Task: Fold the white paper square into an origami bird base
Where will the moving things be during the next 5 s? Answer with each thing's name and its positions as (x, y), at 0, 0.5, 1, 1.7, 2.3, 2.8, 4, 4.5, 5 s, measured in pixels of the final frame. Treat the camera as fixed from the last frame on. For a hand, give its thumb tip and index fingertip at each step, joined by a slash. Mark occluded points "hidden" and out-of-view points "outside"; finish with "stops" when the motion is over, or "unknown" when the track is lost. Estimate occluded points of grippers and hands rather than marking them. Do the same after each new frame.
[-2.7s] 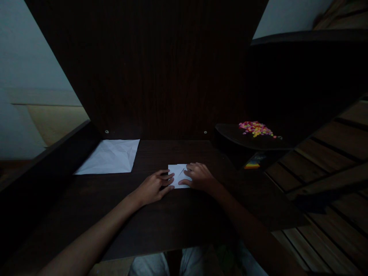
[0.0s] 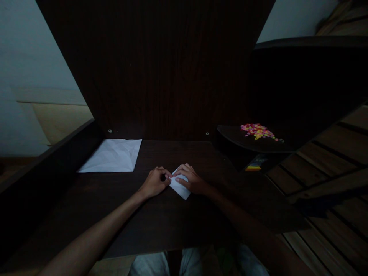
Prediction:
folded white origami paper: (182, 182) (182, 183) (181, 182) (180, 175) (181, 175) (178, 175) (173, 176) stops
left hand: (169, 179)/(173, 179) (170, 179)/(174, 179) (169, 180)/(173, 182) (169, 191)/(177, 187) (174, 195)/(179, 190) (171, 189)/(178, 190) (172, 191)/(176, 186) (174, 189)/(176, 186) (172, 191)/(176, 180)
right hand: (176, 180)/(174, 178) (176, 180)/(174, 178) (176, 180)/(174, 179) (181, 180)/(173, 180) (178, 187)/(174, 184) (176, 185)/(174, 178) (176, 190)/(176, 187) stops

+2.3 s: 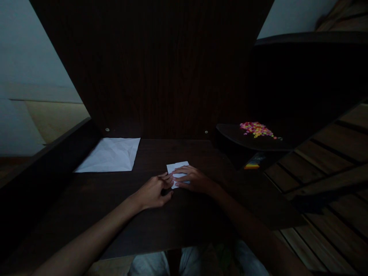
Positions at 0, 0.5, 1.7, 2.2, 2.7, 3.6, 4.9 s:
folded white origami paper: (179, 174) (176, 174) (172, 175) stops
left hand: (173, 194)/(178, 189) (170, 188)/(177, 189) (171, 190)/(175, 185) (173, 188)/(175, 185) (171, 190)/(175, 179) (173, 190)/(175, 171) (173, 187)/(176, 172)

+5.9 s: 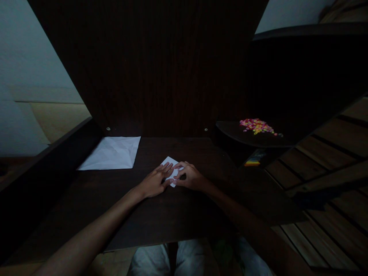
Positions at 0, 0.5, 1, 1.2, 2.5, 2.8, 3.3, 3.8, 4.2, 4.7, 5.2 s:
left hand: (173, 181)/(177, 170) (173, 181)/(177, 169) (171, 182)/(176, 170) (172, 181)/(176, 170) (174, 186)/(177, 169) (174, 186)/(177, 169) (173, 186)/(177, 169) (174, 187)/(177, 169) (173, 184)/(172, 171) (169, 181)/(173, 168) (169, 179)/(172, 177)
right hand: (173, 184)/(175, 182) (173, 187)/(175, 182) (172, 186)/(175, 182) (172, 186)/(175, 182) (175, 184)/(174, 181) (175, 186)/(175, 182) (174, 186)/(175, 181) (176, 186)/(174, 181) (174, 184)/(174, 177) (183, 167)/(179, 166) (180, 172)/(177, 171)

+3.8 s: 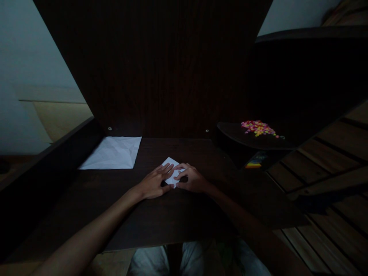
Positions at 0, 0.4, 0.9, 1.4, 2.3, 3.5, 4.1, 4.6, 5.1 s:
left hand: (174, 188)/(177, 170) (173, 185)/(172, 172) (170, 182)/(173, 169) (169, 180)/(172, 178) (162, 175)/(172, 173) (168, 174)/(172, 164) (170, 173)/(171, 174) (172, 168)/(171, 166) (173, 168)/(171, 159)
right hand: (176, 186)/(174, 182) (174, 184)/(174, 178) (184, 168)/(180, 166) (181, 173)/(177, 172) (179, 181)/(178, 176) (178, 174)/(174, 161) (178, 171)/(177, 161) (180, 165)/(183, 151) (181, 166)/(182, 155)

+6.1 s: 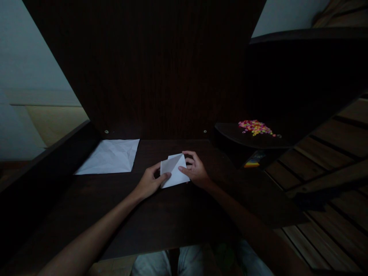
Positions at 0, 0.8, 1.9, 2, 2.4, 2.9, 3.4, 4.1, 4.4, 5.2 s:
folded white origami paper: (174, 171) (172, 181) (173, 181) (173, 181) (176, 180) (177, 179) (176, 163) (176, 166) (174, 173) (174, 171)
left hand: (171, 173)/(172, 166) (171, 180)/(173, 173) (171, 175)/(174, 168) (171, 175)/(174, 168) (172, 177)/(174, 170) (169, 177)/(172, 172) (168, 175)/(169, 164) (169, 172)/(171, 168) (171, 183)/(176, 172) (174, 181)/(176, 168)
right hand: (179, 168)/(182, 154) (177, 176)/(175, 166) (178, 173)/(172, 167) (178, 172)/(173, 167) (181, 170)/(177, 170) (179, 170)/(178, 166) (191, 167)/(183, 157) (180, 181)/(179, 171) (182, 187)/(180, 177) (179, 170)/(179, 163)

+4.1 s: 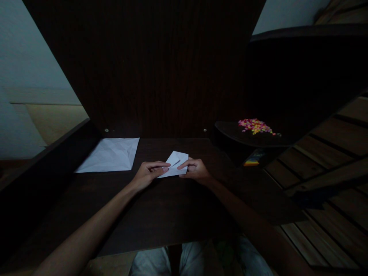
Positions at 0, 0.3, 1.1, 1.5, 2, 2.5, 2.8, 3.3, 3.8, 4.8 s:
folded white origami paper: (175, 164) (174, 171) (174, 169) (175, 170) (174, 170) (174, 175) stops
left hand: (169, 170)/(171, 167) (171, 181)/(176, 170) (174, 179)/(176, 167) (175, 184)/(176, 166) (174, 176)/(171, 158) (173, 181)/(178, 173) (174, 186)/(176, 171) (175, 185)/(172, 171) (174, 185)/(176, 173) (173, 176)/(175, 176)
right hand: (179, 179)/(179, 169) (181, 185)/(179, 175) (179, 168)/(179, 162) (179, 168)/(179, 157) (179, 166)/(179, 159) (176, 172)/(175, 169) (176, 183)/(174, 174) (176, 184)/(174, 173) (176, 183)/(174, 172) (177, 172)/(175, 169)

